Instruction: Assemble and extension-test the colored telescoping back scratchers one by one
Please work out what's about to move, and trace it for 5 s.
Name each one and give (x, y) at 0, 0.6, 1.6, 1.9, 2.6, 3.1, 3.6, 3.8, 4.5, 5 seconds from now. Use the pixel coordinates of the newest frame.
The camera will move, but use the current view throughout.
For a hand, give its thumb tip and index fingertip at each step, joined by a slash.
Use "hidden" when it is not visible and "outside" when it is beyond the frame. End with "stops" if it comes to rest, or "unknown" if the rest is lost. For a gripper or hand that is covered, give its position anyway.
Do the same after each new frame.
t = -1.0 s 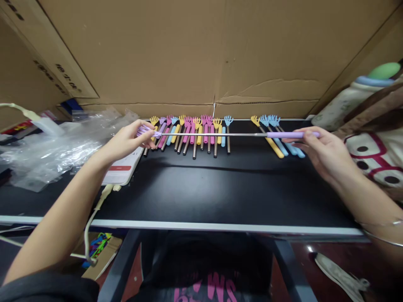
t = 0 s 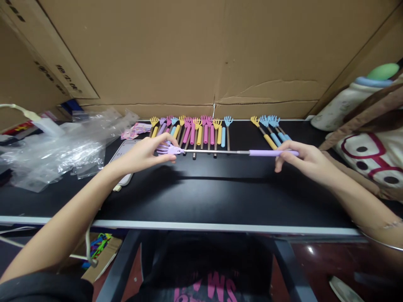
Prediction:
purple telescoping back scratcher: (228, 152) (227, 147) (220, 151) (219, 159) (222, 168) (224, 169) (240, 147) (263, 130) (260, 137) (255, 131)
left hand: (178, 157)/(174, 149) (178, 151)/(177, 146) (193, 157)/(195, 149) (194, 165)/(194, 157) (193, 177)/(195, 162) (192, 174)/(193, 162) (189, 171)/(193, 163) (188, 169)/(194, 163) stops
right hand: (278, 152)/(276, 157) (274, 154)/(269, 154) (244, 156)/(242, 159) (244, 163)/(241, 162) (248, 172)/(246, 170) (239, 173)/(235, 169) (254, 156)/(251, 153) (266, 138)/(265, 133) (257, 141)/(258, 139) (226, 133)/(225, 133)

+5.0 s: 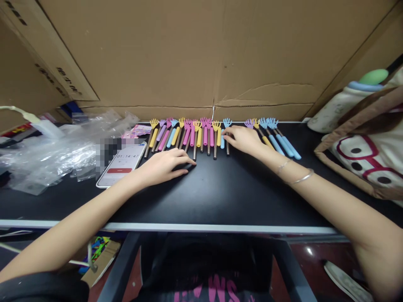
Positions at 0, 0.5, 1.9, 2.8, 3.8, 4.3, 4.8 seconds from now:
blue claw with telescoping metal shaft: (227, 137) (240, 143) (201, 164) (196, 154) (196, 158) (197, 155) (198, 155)
light blue handle grip: (222, 141) (238, 150) (222, 168) (244, 160) (248, 159) (248, 157) (243, 160)
left hand: (187, 169)/(193, 165) (187, 170)/(193, 164) (204, 170)/(209, 159) (191, 156)/(195, 154) stops
right hand: (226, 135)/(224, 135) (235, 145)/(235, 145) (231, 161)/(219, 162) (240, 162)/(237, 160) (239, 161)/(235, 156) (240, 158)/(235, 156) (240, 158)/(236, 161)

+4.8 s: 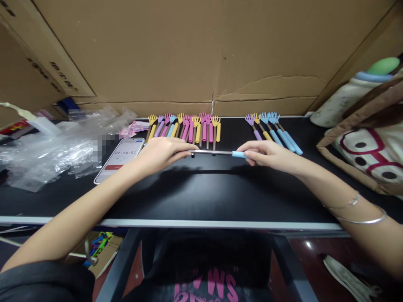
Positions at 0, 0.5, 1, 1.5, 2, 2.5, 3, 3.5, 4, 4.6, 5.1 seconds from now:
right hand: (240, 154)/(236, 157) (242, 154)/(235, 150) (241, 153)/(235, 153) (238, 155)/(235, 158) (239, 154)/(233, 151) (238, 156)/(233, 159) (241, 152)/(242, 152) (244, 154)/(241, 160) (242, 151)/(240, 155) (244, 148)/(240, 146) (241, 154)/(239, 160)

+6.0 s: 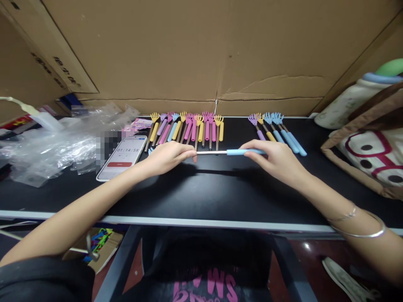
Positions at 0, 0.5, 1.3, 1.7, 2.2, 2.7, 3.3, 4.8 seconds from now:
left hand: (197, 151)/(193, 162) (197, 149)/(196, 151) (197, 150)/(196, 148) (191, 151)/(189, 149) (194, 147)/(193, 143) (195, 149)/(194, 147) (194, 151)/(195, 151) (189, 147)/(185, 146)
right hand: (244, 152)/(240, 152) (243, 151)/(238, 149) (241, 154)/(240, 156) (246, 151)/(246, 150) (246, 146)/(248, 149) (248, 145)/(246, 149) (245, 149)/(243, 148) (248, 148)/(250, 152)

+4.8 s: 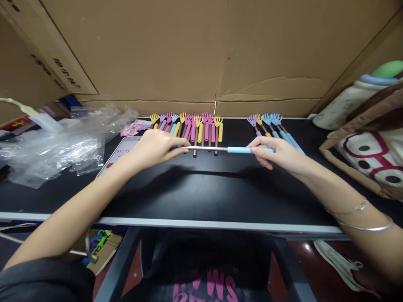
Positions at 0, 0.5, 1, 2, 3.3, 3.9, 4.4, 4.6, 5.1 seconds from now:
light blue handle grip: (245, 150) (242, 154) (243, 153) (242, 155) (239, 150) (236, 156) stops
left hand: (189, 148)/(184, 147) (191, 149)/(186, 148) (193, 152)/(188, 151) (194, 155)/(190, 155) (193, 151)/(188, 151) (195, 153)/(184, 153) (193, 155)/(187, 161) (193, 156)/(188, 164) (195, 155)/(185, 155)
right hand: (247, 149)/(249, 153) (245, 149)/(255, 158) (239, 154)/(245, 154) (240, 156)/(241, 155) (245, 149)/(245, 151) (243, 151)/(249, 160) (242, 152)/(243, 157) (243, 152)/(241, 153) (242, 152)/(244, 158)

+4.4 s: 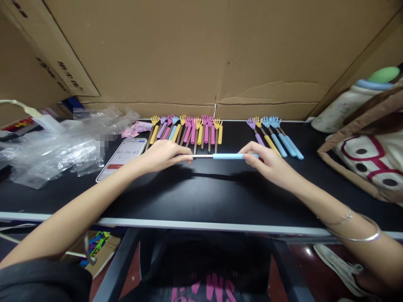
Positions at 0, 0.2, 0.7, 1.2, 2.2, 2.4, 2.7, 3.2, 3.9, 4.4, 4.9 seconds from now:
blue claw with telescoping metal shaft: (196, 156) (196, 156) (196, 155) (197, 156) (197, 156) (197, 155) (197, 155) (197, 152) (198, 156) (199, 156) (204, 154)
left hand: (193, 156)/(187, 163) (193, 158)/(188, 165) (194, 157)/(185, 157) (196, 158)/(182, 157) (195, 158)/(184, 160) (195, 157)/(185, 157) (197, 157)/(186, 156) (195, 153)/(192, 150) (196, 157)/(193, 156) (195, 158)/(193, 158) (188, 159)/(195, 153)

